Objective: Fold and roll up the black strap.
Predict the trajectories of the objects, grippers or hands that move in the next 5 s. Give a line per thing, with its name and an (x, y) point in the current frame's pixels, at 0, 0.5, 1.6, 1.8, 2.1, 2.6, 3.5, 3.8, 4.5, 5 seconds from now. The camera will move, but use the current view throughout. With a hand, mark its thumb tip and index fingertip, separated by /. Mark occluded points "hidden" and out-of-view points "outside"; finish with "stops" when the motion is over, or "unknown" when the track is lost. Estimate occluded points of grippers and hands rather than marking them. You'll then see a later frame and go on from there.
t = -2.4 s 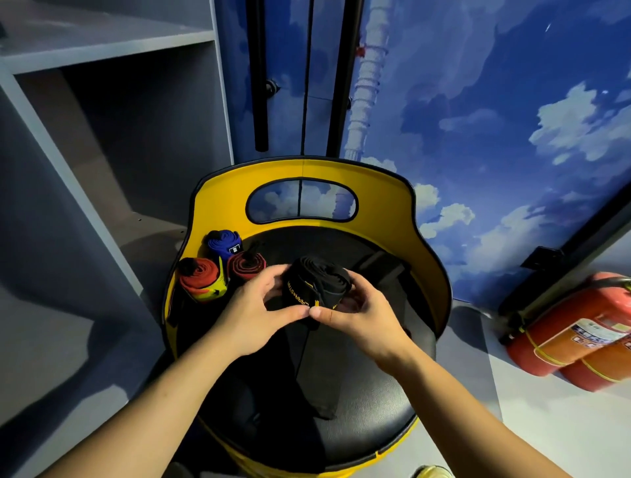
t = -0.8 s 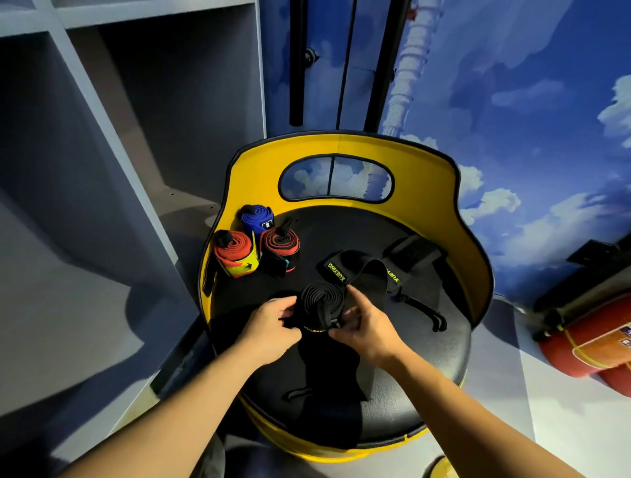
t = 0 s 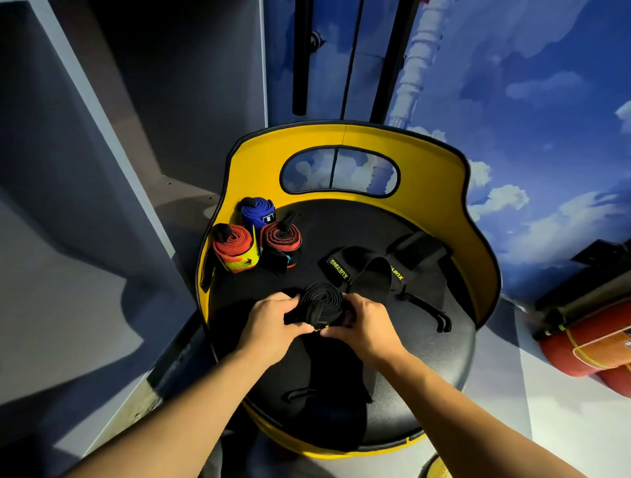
rolled black wrap with yellow lettering: (321, 305) (316, 297) (264, 272) (269, 272) (259, 278) stops
black XUEYING strap: (372, 281) (372, 281) (372, 281) (372, 281) (372, 281) (401, 277) (394, 268) (422, 329) hidden hidden
left hand: (311, 323)/(298, 292) (303, 324)/(292, 290) (237, 287)/(227, 264) (262, 270)/(261, 260) (334, 286)/(337, 283) (362, 277)/(349, 271) (340, 241)/(354, 227) (335, 232)/(339, 230) (396, 253)/(398, 238) (389, 276)/(382, 256)
right hand: (322, 335)/(334, 304) (320, 326)/(336, 289) (278, 298)/(289, 260) (321, 288)/(324, 265) (390, 302)/(390, 288) (387, 270)/(388, 260) (367, 238)/(364, 243) (390, 229)/(385, 228) (447, 231)/(424, 251) (428, 229)/(430, 224)

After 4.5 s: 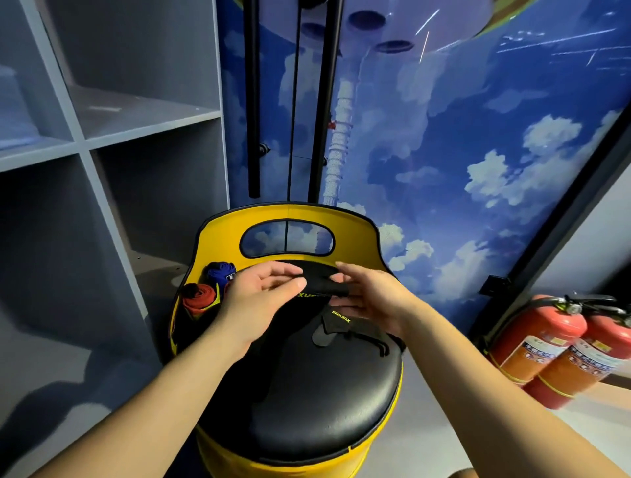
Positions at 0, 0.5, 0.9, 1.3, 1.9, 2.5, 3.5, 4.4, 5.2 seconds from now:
black XUEYING strap: (298, 315) (302, 318) (311, 313) (316, 312) (453, 454) (314, 372) (297, 311) (289, 310) (281, 318)
black XUEYING strap: (340, 323) (340, 323) (340, 323) (340, 323) (340, 323) (340, 323) (340, 323) (306, 262) (384, 340)
left hand: (301, 282)/(301, 272) (304, 299)/(297, 286) (306, 304)/(300, 300) (307, 257)/(307, 246) (339, 160)/(349, 158) (301, 288)/(298, 282) (292, 281)/(290, 278) (280, 278)/(278, 274) (271, 222)/(266, 212)
right hand: (335, 268)/(327, 282) (324, 268)/(325, 265) (327, 235)/(330, 233) (336, 224)/(339, 221) (404, 156)/(394, 146) (317, 287)/(321, 284) (336, 325)/(319, 309) (338, 302)/(331, 295) (356, 219)/(355, 211)

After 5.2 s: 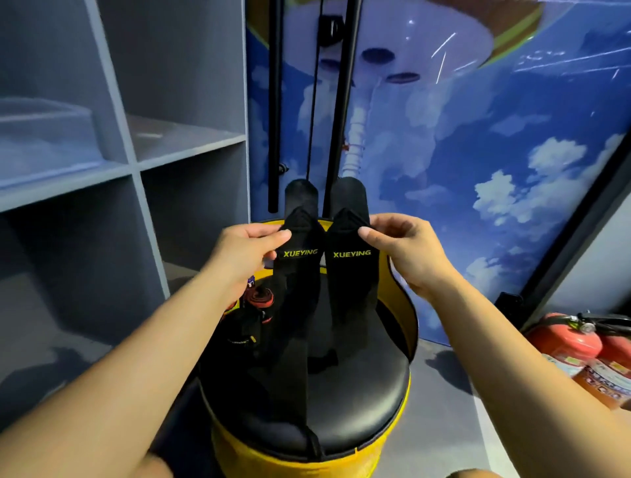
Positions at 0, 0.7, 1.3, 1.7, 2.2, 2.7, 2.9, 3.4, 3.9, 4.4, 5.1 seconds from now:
black XUEYING strap: (295, 306) (330, 290) (331, 288) (331, 299) (330, 290) (323, 280) (315, 280) (342, 282) (348, 316) (320, 348) (310, 334)
black XUEYING strap: (352, 291) (344, 319) (340, 315) (338, 317) (337, 305) (332, 284) (324, 283) (344, 283) (350, 318) (320, 346) (310, 333)
left hand: (289, 233)/(285, 225) (294, 179)/(310, 164) (290, 180)/(309, 168) (317, 187)/(322, 165) (319, 178)/(321, 170) (322, 178)/(326, 159) (312, 178)/(329, 158) (315, 176)/(316, 165) (320, 224)/(327, 223) (309, 290)/(306, 291) (296, 282)/(292, 278)
right hand: (361, 232)/(360, 225) (355, 171)/(350, 164) (356, 168)/(361, 162) (362, 168)/(366, 163) (359, 160)/(371, 165) (332, 161)/(330, 160) (351, 178)/(340, 163) (380, 174)/(374, 168) (380, 226)/(379, 227) (334, 294)/(335, 297) (323, 287)/(325, 279)

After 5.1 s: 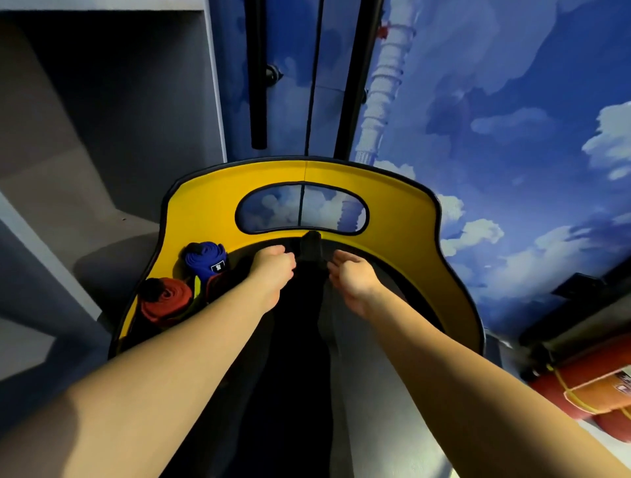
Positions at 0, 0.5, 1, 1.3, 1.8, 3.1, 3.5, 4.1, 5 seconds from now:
black XUEYING strap: (312, 340) (320, 384) (314, 386) (314, 376) (315, 369) (315, 357) stops
black XUEYING strap: (312, 340) (320, 384) (314, 386) (314, 376) (315, 369) (315, 357) stops
left hand: (291, 262)/(286, 253) (276, 339)/(275, 315) outside/(276, 464) outside/(286, 468) outside/(314, 477) outside outside (302, 460)/(297, 464) (290, 451)/(296, 444)
right hand: (333, 270)/(336, 256) (361, 355)/(353, 324) outside outside outside outside outside/(330, 462) (335, 477)/(334, 461) (338, 461)/(333, 442)

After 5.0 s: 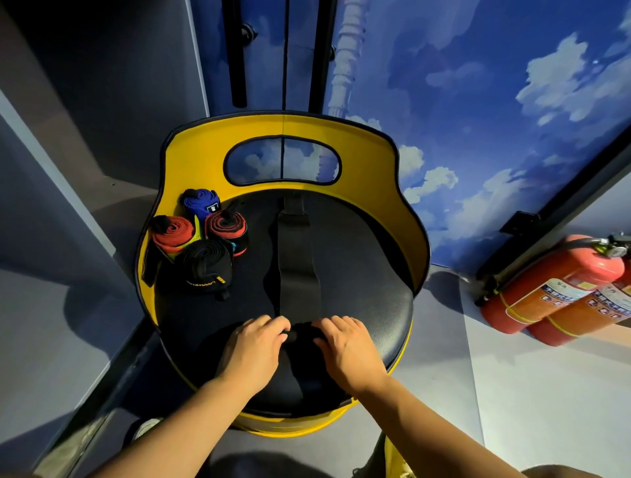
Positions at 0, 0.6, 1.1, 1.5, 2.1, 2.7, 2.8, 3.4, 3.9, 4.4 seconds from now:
black XUEYING strap: (299, 273) (296, 278) (296, 276) (295, 278) (296, 274) (290, 285) (290, 285) (292, 283) (293, 295) (293, 288)
black XUEYING strap: (299, 273) (296, 278) (296, 276) (295, 278) (296, 274) (290, 285) (290, 285) (292, 283) (293, 295) (293, 288)
left hand: (282, 334)/(286, 330) (284, 338)/(289, 323) (288, 341)/(286, 321) (284, 338)/(282, 325) (288, 324)/(282, 312) (277, 334)/(276, 318) (276, 326)/(277, 316) (278, 324)/(267, 314) (280, 328)/(271, 324) (280, 308)/(276, 312)
right hand: (318, 338)/(314, 328) (313, 350)/(313, 328) (313, 344)/(312, 322) (316, 341)/(317, 330) (313, 327)/(317, 320) (316, 335)/(316, 318) (314, 328)/(315, 314) (313, 320)/(316, 306) (314, 330)/(318, 316) (305, 310)/(309, 310)

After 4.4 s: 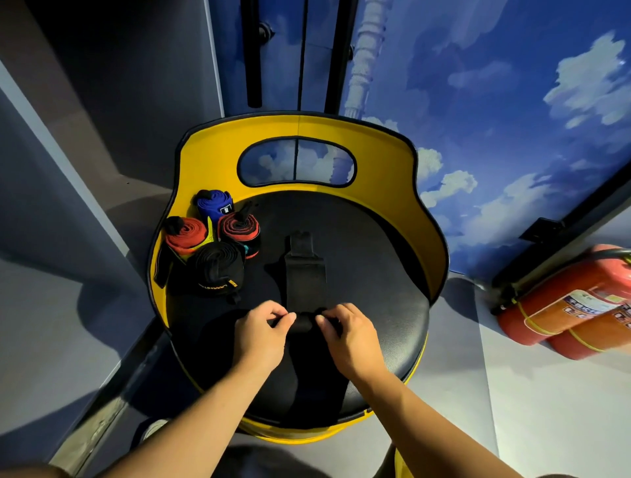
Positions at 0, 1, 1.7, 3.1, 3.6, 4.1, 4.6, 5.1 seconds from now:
black XUEYING strap: (306, 294) (307, 295) (306, 309) (304, 300) (313, 269) (324, 256) (327, 254) (335, 256)
black XUEYING strap: (306, 294) (307, 295) (306, 309) (304, 300) (313, 269) (324, 256) (327, 254) (335, 256)
left hand: (292, 314)/(288, 318) (291, 307)/(289, 309) (293, 317)/(285, 308) (293, 292)/(287, 312) (301, 270)/(289, 252) (311, 280)/(298, 234) (309, 282)/(313, 238) (315, 283)/(312, 241)
right hand: (318, 317)/(322, 316) (325, 308)/(329, 305) (323, 321)/(328, 310) (320, 289)/(327, 300) (337, 262)/(336, 256) (348, 240)/(339, 241) (350, 221)/(345, 232) (343, 229)/(350, 225)

